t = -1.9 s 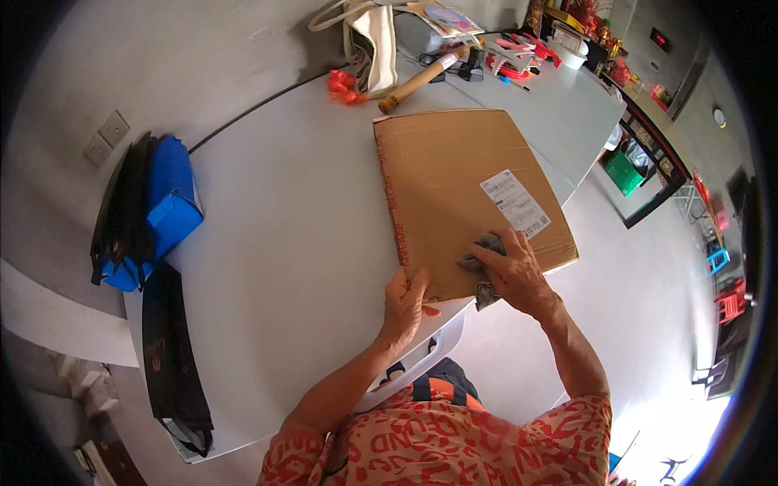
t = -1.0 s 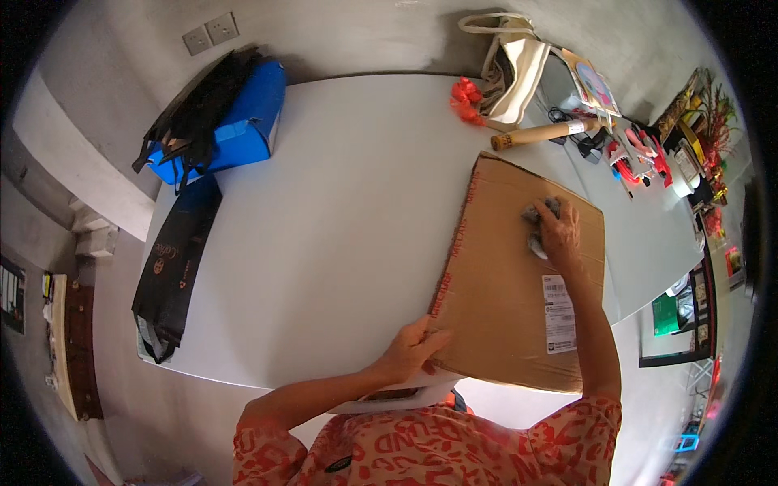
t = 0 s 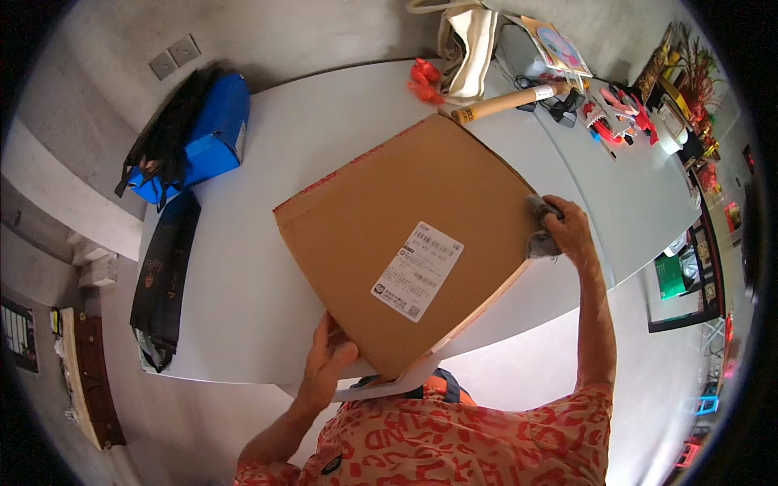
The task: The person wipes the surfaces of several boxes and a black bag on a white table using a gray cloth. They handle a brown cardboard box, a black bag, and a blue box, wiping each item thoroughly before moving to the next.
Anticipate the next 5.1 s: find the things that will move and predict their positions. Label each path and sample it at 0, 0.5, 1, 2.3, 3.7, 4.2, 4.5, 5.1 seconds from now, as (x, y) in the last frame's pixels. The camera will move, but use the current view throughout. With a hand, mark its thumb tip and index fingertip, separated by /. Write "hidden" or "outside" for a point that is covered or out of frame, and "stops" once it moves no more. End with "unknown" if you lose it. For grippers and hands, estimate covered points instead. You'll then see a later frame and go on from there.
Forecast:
brown cardboard box: (407, 237) (361, 191) (333, 147) (346, 108) stops
gray cloth: (540, 226) (489, 215) (440, 169) (418, 205) (482, 252) (423, 265) (447, 260) (420, 285)
narrow black ChaPanda coffee bag: (164, 277) (164, 277) (164, 277) (164, 277) (393, 294) (404, 293) stops
left hand: (351, 343)/(339, 309) (295, 270)/(274, 243) (265, 200)/(257, 187) (224, 233)/(199, 213) (405, 334)/(407, 285) (408, 331)/(405, 279) stops
right hand: (549, 215)/(547, 198) (496, 205)/(494, 185) (447, 161)/(448, 146) (426, 199)/(419, 186) (484, 262)/(488, 250) (421, 284)/(426, 266) (438, 283)/(449, 260) (424, 302)/(423, 280)

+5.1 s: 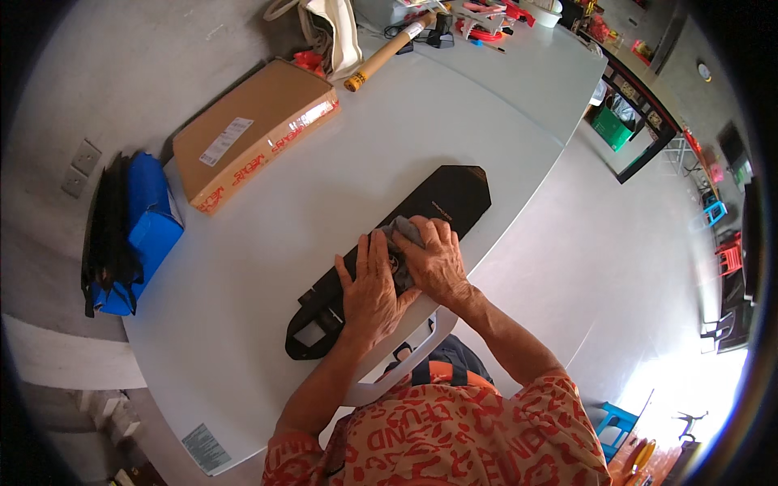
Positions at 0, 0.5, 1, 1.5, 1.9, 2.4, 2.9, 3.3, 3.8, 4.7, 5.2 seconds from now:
gray cloth: (401, 237) (437, 171) (387, 217) (434, 185) (440, 177) (381, 235) (471, 157) (419, 200) (463, 144) (469, 148) (456, 222)
narrow black ChaPanda coffee bag: (391, 255) (398, 244) (405, 227) (408, 229) (412, 223) (417, 219) (418, 220) (422, 215) (420, 216) (421, 220) (395, 291)
left hand: (417, 288)/(382, 236) (399, 280)/(383, 241) (383, 283)/(353, 247) (377, 291)/(355, 251) (364, 287)/(355, 255) (364, 292)/(355, 259) (360, 293)/(361, 264) (383, 290)/(379, 261) (410, 286)/(399, 256) (405, 289)/(400, 257) (446, 269)/(427, 232)
right hand: (414, 250)/(401, 231) (440, 180)/(435, 163) (396, 230)/(384, 215) (440, 198)/(430, 184) (444, 190)/(436, 172) (394, 250)/(380, 236) (476, 165)/(470, 151) (430, 216)/(418, 197) (467, 151)/(462, 139) (475, 156)/(470, 142) (467, 243)/(459, 219)

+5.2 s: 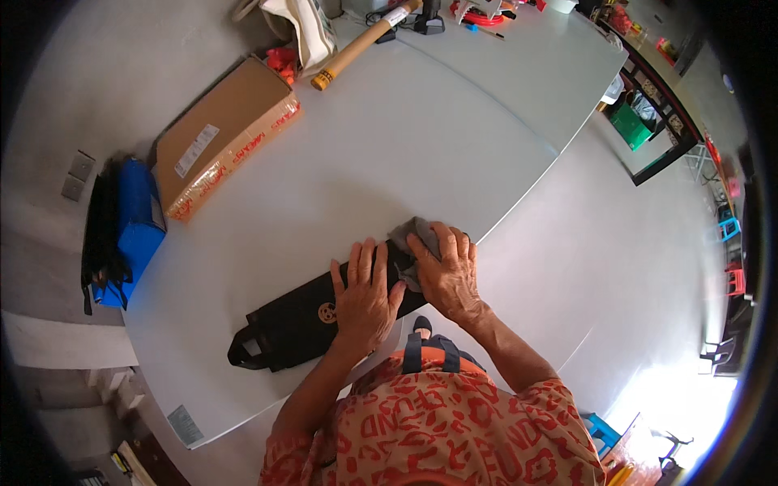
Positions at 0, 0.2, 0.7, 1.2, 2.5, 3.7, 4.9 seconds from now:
gray cloth: (412, 239) (414, 236) (425, 246) (423, 189) (408, 237) (417, 205) (326, 274)
narrow black ChaPanda coffee bag: (334, 310) (332, 306) (335, 288) (334, 286) (334, 288) (337, 285) (333, 282)
left hand: (399, 287)/(379, 249) (414, 290)/(382, 241) (412, 269)/(377, 222) (417, 271)/(383, 223) (397, 259)/(380, 223) (363, 298)/(331, 256) (325, 322)/(303, 277)
right hand: (424, 262)/(414, 237) (426, 252)/(414, 234) (444, 265)/(424, 248) (443, 189)/(435, 158) (434, 263)/(418, 250) (411, 233)/(410, 210) (338, 306)/(326, 283)

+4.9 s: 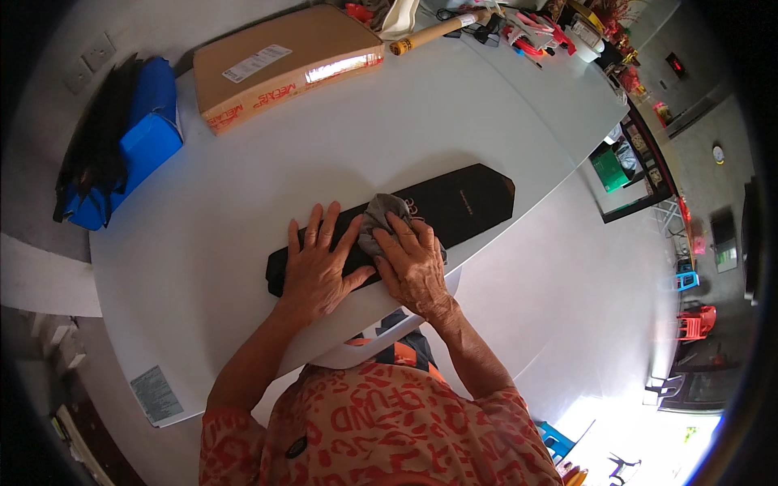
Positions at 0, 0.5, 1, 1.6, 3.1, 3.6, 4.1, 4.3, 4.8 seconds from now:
gray cloth: (384, 219) (468, 171) (345, 232) (338, 248) (487, 169) (536, 189) (423, 183) (457, 163) (420, 174)
narrow black ChaPanda coffee bag: (389, 228) (390, 232) (387, 231) (382, 225) (390, 224) (375, 172) (368, 216) stops
left hand: (369, 272)/(356, 219) (366, 276)/(351, 218) (362, 276)/(315, 194) (358, 286)/(313, 187) (344, 253)/(322, 216) (319, 219)/(328, 214) (344, 274)/(355, 250) (343, 273)/(355, 249) (340, 269)/(358, 247)
right hand: (388, 255)/(385, 227) (460, 194)/(466, 174) (362, 268)/(353, 244) (359, 273)/(336, 262) (481, 191)/(486, 173) (535, 191)/(544, 176) (427, 216)/(424, 194) (451, 184)/(456, 166) (428, 203)/(426, 180)

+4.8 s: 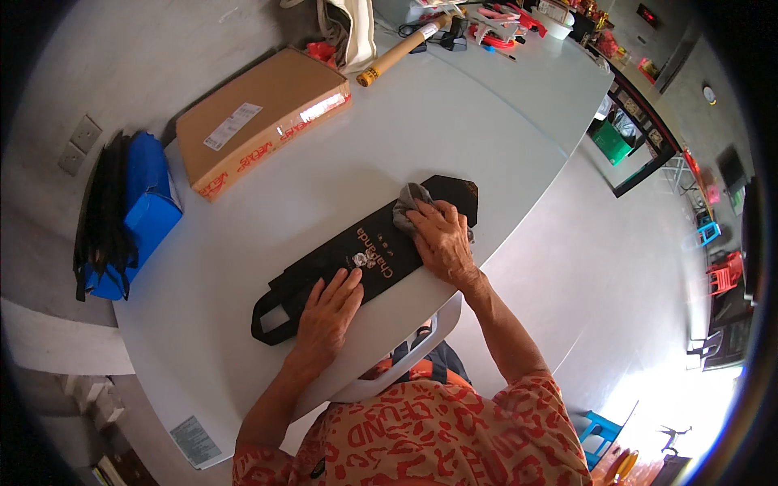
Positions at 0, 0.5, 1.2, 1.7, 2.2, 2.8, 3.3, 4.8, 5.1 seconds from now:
gray cloth: (411, 204) (439, 184) (440, 184) (362, 248) (428, 212) (453, 305) (399, 206) (389, 213) (434, 174)
narrow black ChaPanda coffee bag: (366, 254) (367, 255) (367, 255) (367, 255) (358, 247) (391, 246) (401, 260) (385, 256) (380, 257)
left hand: (348, 310)/(360, 287) (348, 310)/(362, 288) (348, 309)/(361, 289) (346, 308)/(361, 287) (310, 285)/(330, 261) (412, 288)/(401, 255) (406, 320)/(408, 284) (370, 349)/(372, 290) (373, 327)/(366, 278)
right hand: (424, 231)/(418, 209) (432, 206)/(435, 186) (438, 206)/(442, 185) (387, 269)/(372, 249) (432, 233)/(432, 221) (449, 294)/(442, 278) (413, 227)/(401, 208) (402, 234)/(391, 217) (440, 195)/(434, 177)

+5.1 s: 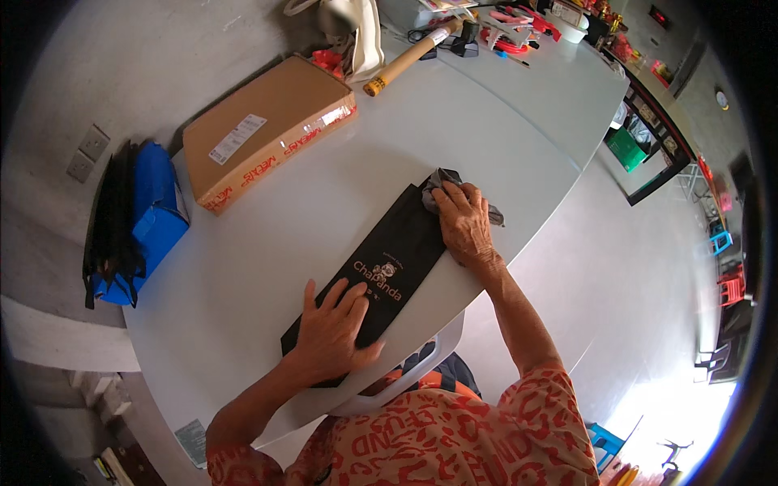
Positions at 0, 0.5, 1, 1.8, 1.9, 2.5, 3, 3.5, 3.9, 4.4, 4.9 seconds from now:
gray cloth: (439, 190) (488, 174) (435, 162) (434, 166) (442, 165) (409, 197) (382, 267) (403, 204) (375, 227) (350, 347) (433, 215)
left hand: (373, 344)/(367, 295) (419, 266)/(416, 223) (420, 269)/(416, 226) (404, 300)/(386, 247) (395, 317)/(370, 262) (397, 317)/(368, 266) unknown
right hand: (444, 210)/(439, 193) (490, 174)/(484, 157) (440, 164)/(436, 153) (440, 174)/(433, 159) (445, 172)/(440, 156) (411, 209)/(406, 192) (387, 289)/(376, 269) (410, 218)/(401, 198) (379, 249)/(366, 231) (368, 348)/(349, 343) (445, 226)/(434, 208)

